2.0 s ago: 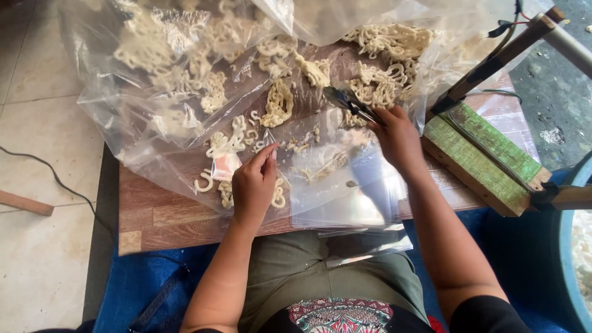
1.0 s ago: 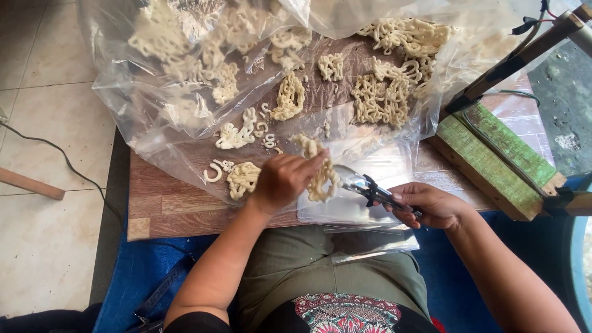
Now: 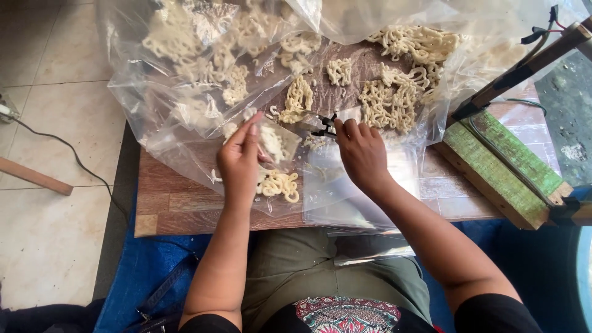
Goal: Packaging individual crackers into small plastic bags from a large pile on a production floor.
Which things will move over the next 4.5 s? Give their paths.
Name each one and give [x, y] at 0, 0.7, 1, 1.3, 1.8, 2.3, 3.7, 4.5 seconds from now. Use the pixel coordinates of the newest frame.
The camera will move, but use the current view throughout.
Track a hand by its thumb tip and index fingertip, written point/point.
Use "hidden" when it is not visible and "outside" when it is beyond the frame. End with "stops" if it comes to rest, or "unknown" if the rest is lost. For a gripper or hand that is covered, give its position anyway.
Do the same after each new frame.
metal tongs with black grips: [327, 127] [367, 163] [350, 172] [362, 172] [372, 176] [379, 168] [409, 170] [406, 161]
small clear plastic bag: [270, 143] [279, 141] [276, 136] [296, 145] [308, 142] [310, 136] [333, 167] [343, 167]
small curly cracker: [271, 142] [272, 132] [272, 129] [283, 133] [301, 140] [312, 134] hidden hidden
oval curly cracker: [297, 100] [326, 140] [322, 149] [338, 146] [354, 147] [350, 147] [368, 156] [373, 165]
left hand: [250, 131]/[255, 116] [287, 132]/[292, 120] [291, 137]/[296, 122] [302, 138]/[307, 120] [322, 150]/[326, 132] [308, 164]/[312, 118] [349, 172]/[340, 157] [347, 168]/[346, 137]
right hand: [341, 141]/[338, 125] [382, 185]/[369, 181] [365, 195]/[355, 186] [372, 197]/[363, 183] [379, 203]/[368, 192] [390, 197]/[381, 185] [427, 195]/[410, 195] [423, 184]/[410, 186]

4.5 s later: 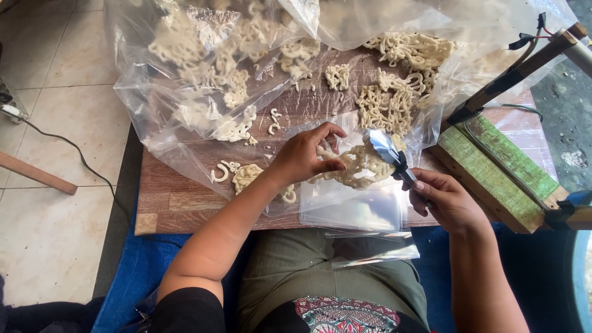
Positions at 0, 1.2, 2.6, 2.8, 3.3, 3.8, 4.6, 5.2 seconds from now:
metal tongs with black grips: [400, 163] [382, 161] [428, 162] [395, 164] [393, 163] stops
small clear plastic bag: [338, 166] [322, 178] [326, 159] [338, 153] [382, 181] [389, 202] [374, 206] [390, 207]
oval curly cracker: [365, 165] [341, 170] [334, 140] [344, 137] [390, 164] [394, 186] [382, 190] [392, 198]
left hand: [340, 167]/[341, 138] [347, 160]/[347, 146] [322, 142]/[321, 143] [340, 149]/[336, 144] [396, 176]/[384, 157] [392, 182]/[394, 166] [376, 165]/[390, 158] [405, 217]/[404, 180]
right hand: [416, 185]/[404, 187] [400, 184]/[387, 175] [451, 189]/[437, 172] [402, 181]/[408, 169] [392, 182]/[397, 176] [412, 174]/[418, 167] [442, 209]/[439, 207] [410, 193]/[415, 194]

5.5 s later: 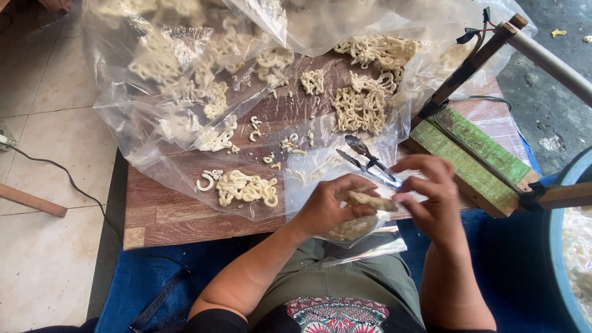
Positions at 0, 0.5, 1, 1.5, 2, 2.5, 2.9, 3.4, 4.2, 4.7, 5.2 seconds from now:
small clear plastic bag: [361, 211] [356, 211] [366, 190] [381, 185] [403, 175] [491, 142] [523, 138] [505, 145] [355, 154] [380, 186] [413, 200]
oval curly cracker: [365, 205] [351, 208] [361, 190] [378, 185] [396, 177] [491, 142] [521, 137] [502, 147] [354, 152] [380, 184] [416, 198]
left hand: [374, 214]/[373, 188] [367, 207]/[361, 196] [348, 160]/[358, 156] [364, 153]/[374, 154] [392, 161]/[402, 140] [504, 89]/[502, 90] [537, 76]/[531, 77] [503, 96]/[500, 91] [327, 132]/[326, 131] [385, 198]/[365, 166] [396, 217]/[397, 162]
right hand: [389, 197]/[402, 199] [373, 197]/[373, 198] [409, 175]/[398, 170] [433, 166]/[428, 160] [443, 171]/[443, 162] [582, 146]/[570, 151] outside [591, 142]/outside [410, 166]/[422, 154] [377, 213]/[414, 174] [416, 219]/[448, 184]

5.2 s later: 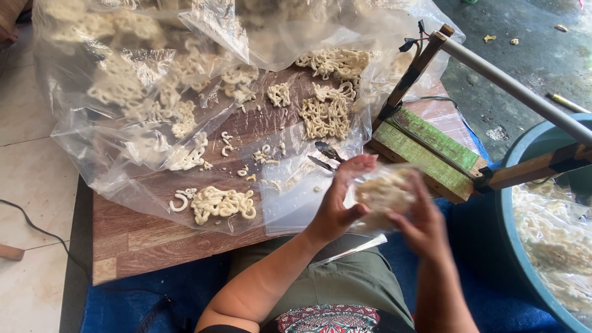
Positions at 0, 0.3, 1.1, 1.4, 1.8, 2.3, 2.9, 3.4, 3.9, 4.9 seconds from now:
metal tongs with black grips: [333, 159] [333, 159] [333, 159] [333, 159] [333, 159] [333, 159] [333, 159] [333, 159] [333, 159] [264, 190]
small clear plastic bag: hidden hidden hidden [323, 204] [330, 203] [332, 203] [318, 204] [312, 211] [334, 213] [188, 203]
oblong curly cracker: [222, 203] [222, 203] [222, 203] [222, 203] [222, 203] [222, 203] [222, 203] [222, 203] [222, 203] [224, 186]
left hand: [369, 212]/[365, 163] [383, 212]/[390, 184] [315, 218]/[316, 207] [320, 220]/[318, 205] [327, 225]/[323, 193] [307, 201]/[313, 197] [287, 190]/[289, 203] [315, 203]/[306, 208] [329, 217]/[331, 196] [171, 184]/[171, 174]

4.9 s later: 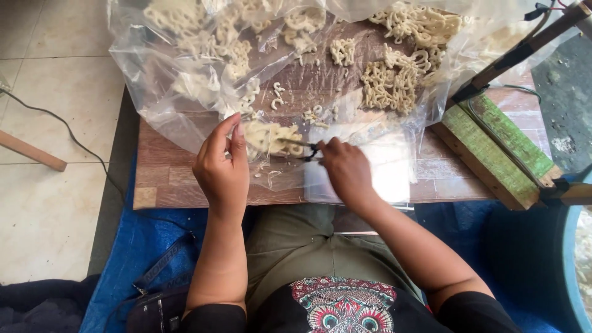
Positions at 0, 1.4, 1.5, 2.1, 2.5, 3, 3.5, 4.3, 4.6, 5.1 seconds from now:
metal tongs with black grips: [312, 151] [378, 131] [379, 132] [397, 177] [388, 170] [402, 151] [403, 68] [373, 129] [375, 139] [378, 145]
small clear plastic bag: [250, 148] [310, 123] [310, 124] [307, 123] [314, 116] [312, 127] [329, 121] [322, 114] [320, 112] [331, 124]
oblong curly cracker: [272, 139] [339, 132] [340, 136] [344, 150] [352, 150] [329, 131] [333, 121] hidden hidden hidden
curly cracker piece: hidden hidden hidden hidden hidden hidden [388, 60] [328, 104] [323, 109] [335, 125]
left hand: [237, 124]/[238, 113] [314, 105]/[317, 93] [317, 109]/[321, 96] [322, 126]/[323, 110] [342, 131]/[346, 111] [318, 114]/[323, 101] [317, 104]/[319, 86] [315, 89]/[320, 72] [360, 128]/[365, 105] [341, 143]/[334, 115]
right hand: [324, 164]/[320, 146] [389, 146]/[389, 128] [389, 147]/[390, 128] [411, 190]/[409, 187] [401, 182]/[400, 169] [409, 164]/[408, 147] [408, 89]/[417, 78] [390, 154]/[380, 141] [392, 156]/[386, 143] [401, 160]/[394, 148]

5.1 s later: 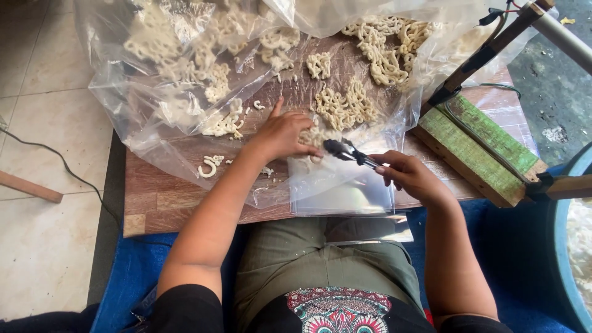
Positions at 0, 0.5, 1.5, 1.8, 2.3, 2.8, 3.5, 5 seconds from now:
metal tongs with black grips: [356, 155] [397, 148] stops
small clear plastic bag: [310, 139] [362, 127] [391, 186] [391, 187] [394, 188] [405, 181] [436, 160] [493, 147]
curly cracker piece: [314, 139] [368, 123] [394, 181] [391, 184] [396, 186] [403, 181] [435, 162] [493, 145]
left hand: [320, 156]/[312, 129] [365, 154]/[346, 120] [403, 205]/[398, 133] [402, 196]/[400, 164] [402, 179]/[407, 153] [401, 159]/[411, 150] [426, 142]/[448, 127] [492, 114]/[487, 114]
right hand: [383, 168]/[376, 156] [376, 170]/[410, 121] [403, 166]/[406, 162] [406, 168]/[410, 153] [416, 172]/[415, 169] [445, 167]/[435, 156] [487, 164]/[493, 157] [552, 137]/[571, 144]

